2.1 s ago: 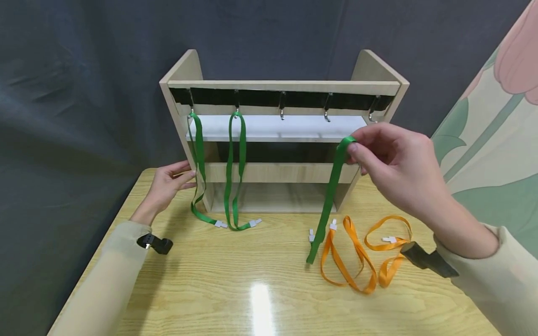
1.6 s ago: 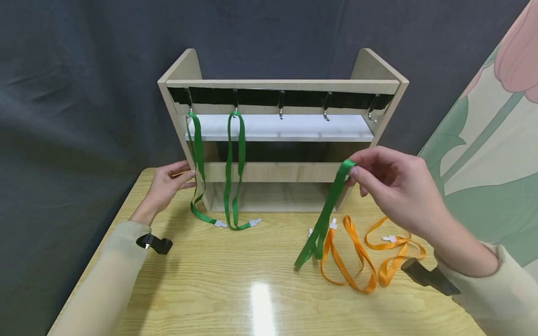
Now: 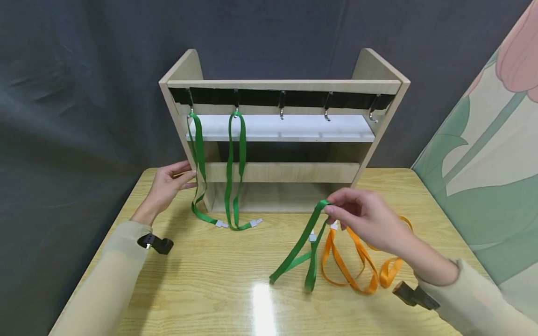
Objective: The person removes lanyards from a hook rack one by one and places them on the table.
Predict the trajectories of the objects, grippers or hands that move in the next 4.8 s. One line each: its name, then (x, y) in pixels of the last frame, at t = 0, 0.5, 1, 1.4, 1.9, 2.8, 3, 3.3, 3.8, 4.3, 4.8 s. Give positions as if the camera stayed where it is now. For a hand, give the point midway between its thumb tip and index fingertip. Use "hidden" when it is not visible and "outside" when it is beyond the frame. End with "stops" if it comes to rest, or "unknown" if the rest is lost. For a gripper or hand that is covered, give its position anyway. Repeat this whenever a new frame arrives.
green lanyard with white clip: (306, 247) (304, 252) (306, 256) (305, 258) (302, 259) stops
right hand: (332, 212) (329, 218) (328, 221) (322, 221) (320, 225) (321, 229) (322, 228) (318, 222) (294, 203) (273, 182) (254, 144)

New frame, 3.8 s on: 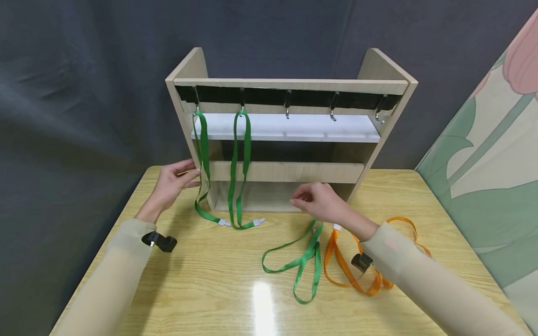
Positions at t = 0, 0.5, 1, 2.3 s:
right hand: (298, 203) (277, 181) (259, 142) (248, 116)

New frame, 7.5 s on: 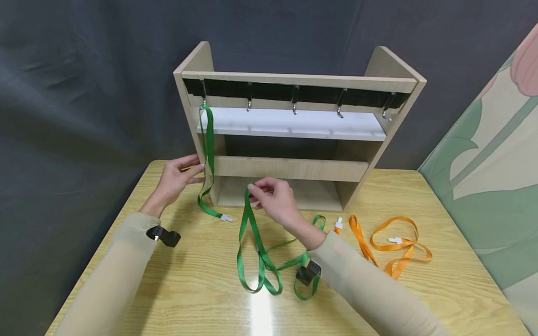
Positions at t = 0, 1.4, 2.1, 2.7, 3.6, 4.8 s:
green lanyard with white clip: (255, 245) (265, 234) (267, 246) stops
right hand: (256, 188) (268, 178) (279, 227) (276, 243) (274, 210) (212, 117)

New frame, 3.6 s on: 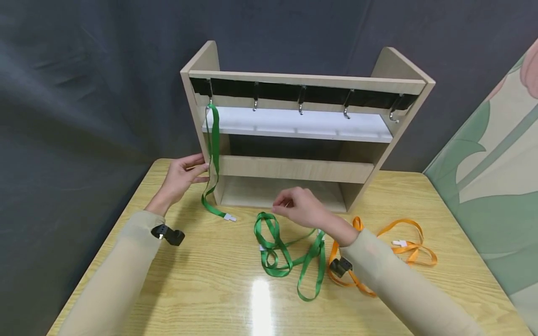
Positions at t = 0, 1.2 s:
right hand: (278, 210) (218, 116)

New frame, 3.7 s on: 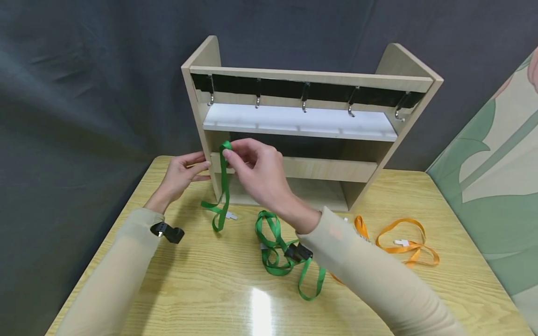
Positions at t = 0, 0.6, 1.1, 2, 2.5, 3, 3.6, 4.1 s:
green lanyard with white clip: (224, 193) (220, 203) (221, 209) (225, 241) (227, 252) stops
right hand: (231, 152) (228, 171) (233, 186) (231, 238) (231, 225) (232, 211) (231, 221) (231, 235)

